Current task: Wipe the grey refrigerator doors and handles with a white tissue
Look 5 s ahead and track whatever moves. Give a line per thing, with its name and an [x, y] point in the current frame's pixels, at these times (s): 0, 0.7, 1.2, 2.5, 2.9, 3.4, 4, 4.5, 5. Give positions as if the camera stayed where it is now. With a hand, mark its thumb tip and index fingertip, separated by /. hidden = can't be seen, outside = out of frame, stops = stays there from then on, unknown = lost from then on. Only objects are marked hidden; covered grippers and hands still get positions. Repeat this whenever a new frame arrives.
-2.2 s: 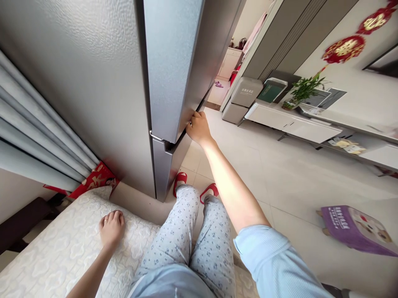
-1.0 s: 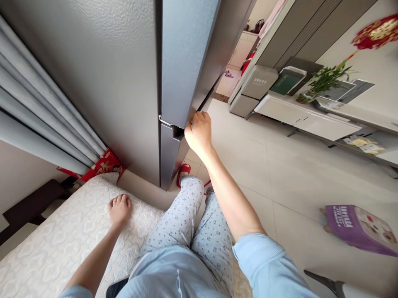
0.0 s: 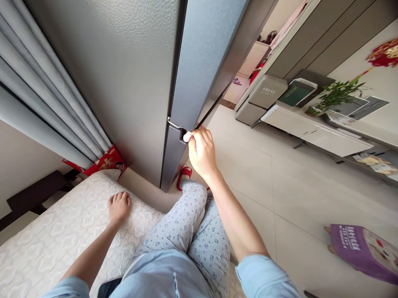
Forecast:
white tissue: [187, 137] [187, 134] [194, 133] [206, 155] [211, 159] [208, 171] [208, 166] [200, 180] [213, 127]
left hand: [127, 197]/[128, 197] [127, 197]/[129, 198] [127, 197]/[129, 198] [127, 197]/[129, 197] [149, 189]/[152, 189] [205, 183]/[206, 176] [206, 179]/[195, 175] [204, 189]/[201, 184] [129, 188]/[128, 185]
right hand: [193, 136]/[185, 141] [192, 130]/[187, 138] [199, 128]/[193, 135] [215, 148]/[212, 151] [221, 151]/[213, 149] [216, 166]/[209, 160] [228, 174]/[208, 167] [204, 175]/[197, 174] [210, 129]/[208, 124]

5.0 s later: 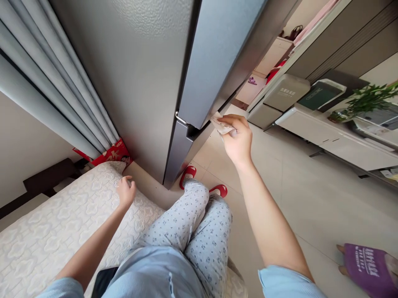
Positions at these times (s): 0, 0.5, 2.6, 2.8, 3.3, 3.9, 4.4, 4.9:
white tissue: [223, 126] [226, 120] hidden [214, 131] [200, 133] [198, 132] [217, 132] [233, 135]
right hand: [220, 127]/[218, 122] [217, 121]/[216, 114] [208, 125]/[206, 129] [203, 126]/[202, 132] [195, 128]/[194, 140] [205, 125]/[204, 133] [233, 125]/[219, 126] [240, 128]/[235, 130]

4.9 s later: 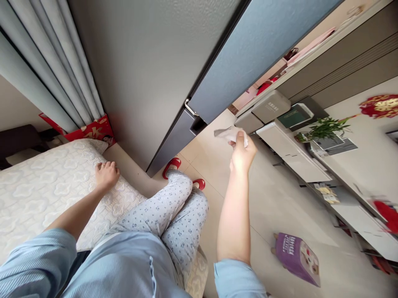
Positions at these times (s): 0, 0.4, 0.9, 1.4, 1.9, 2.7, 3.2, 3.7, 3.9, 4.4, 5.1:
white tissue: [231, 135] [233, 126] [228, 123] [227, 116] [218, 118] [204, 122] [200, 123] [208, 126] [204, 124] [202, 126] [203, 128]
right hand: [240, 130]/[233, 131] [242, 128]/[239, 129] [226, 122]/[233, 114] [222, 115]/[219, 114] [213, 109]/[210, 120] [210, 114]/[204, 126] [206, 122]/[201, 129] [203, 119]/[203, 129] [202, 118]/[202, 129] [205, 122]/[201, 127] [213, 126]/[197, 124]

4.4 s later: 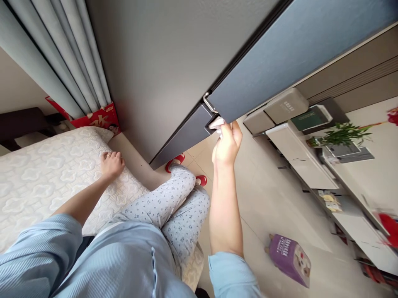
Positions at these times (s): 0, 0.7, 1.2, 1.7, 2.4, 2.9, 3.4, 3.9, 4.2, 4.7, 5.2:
white tissue: [217, 124] [219, 127] [222, 126] [222, 133] [175, 150] [203, 153] [204, 152] [172, 164] [189, 167] [197, 174] [197, 173]
left hand: [122, 159]/[120, 159] [121, 158]/[121, 158] [122, 158]/[121, 158] [122, 158]/[121, 158] [121, 158]/[121, 158] [121, 158]/[120, 158] [122, 158]/[120, 158] [123, 159]/[124, 156] [159, 161]/[157, 156] [192, 171]/[182, 159] [199, 176]/[187, 162]
right hand: [222, 120]/[216, 125] [231, 125]/[211, 122] [239, 127]/[221, 121] [230, 139]/[219, 131] [176, 164]/[169, 156] [214, 157]/[207, 149] [210, 153]/[204, 146] [176, 166]/[176, 163] [189, 173]/[191, 165] [210, 173]/[201, 165] [199, 185]/[197, 177]

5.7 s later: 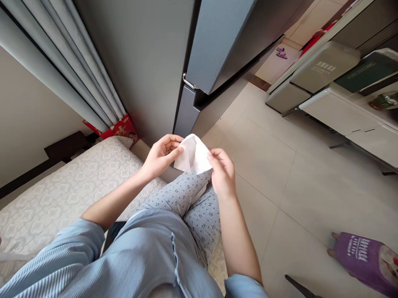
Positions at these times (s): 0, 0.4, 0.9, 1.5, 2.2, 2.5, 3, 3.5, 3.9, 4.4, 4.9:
white tissue: [193, 155] [201, 163] [188, 164] [225, 130] [218, 103] [174, 158] [288, 62] [269, 56] [255, 60] hidden hidden
left hand: [185, 148]/[183, 143] [177, 150]/[183, 152] [195, 160]/[177, 160] [148, 148]/[143, 142] [140, 161]/[138, 157] stops
right hand: [206, 154]/[206, 156] [217, 150]/[215, 152] [201, 151]/[196, 148] [223, 128]/[223, 127] [215, 104]/[205, 100] [181, 155]/[168, 152] [284, 69]/[286, 65] [269, 60]/[267, 56] [253, 65]/[249, 66] [251, 59]/[249, 65] [246, 58]/[243, 67]

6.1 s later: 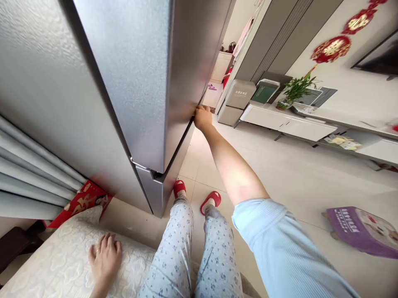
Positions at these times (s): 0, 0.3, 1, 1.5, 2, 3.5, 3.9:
white tissue: hidden hidden [194, 114] [180, 141] [206, 108] hidden hidden
right hand: [196, 112]/[190, 112] [196, 109]/[193, 112] [189, 112]/[190, 114] [187, 139]/[176, 144] [209, 114]/[201, 113] [193, 110]/[191, 117] [185, 127]/[186, 135]

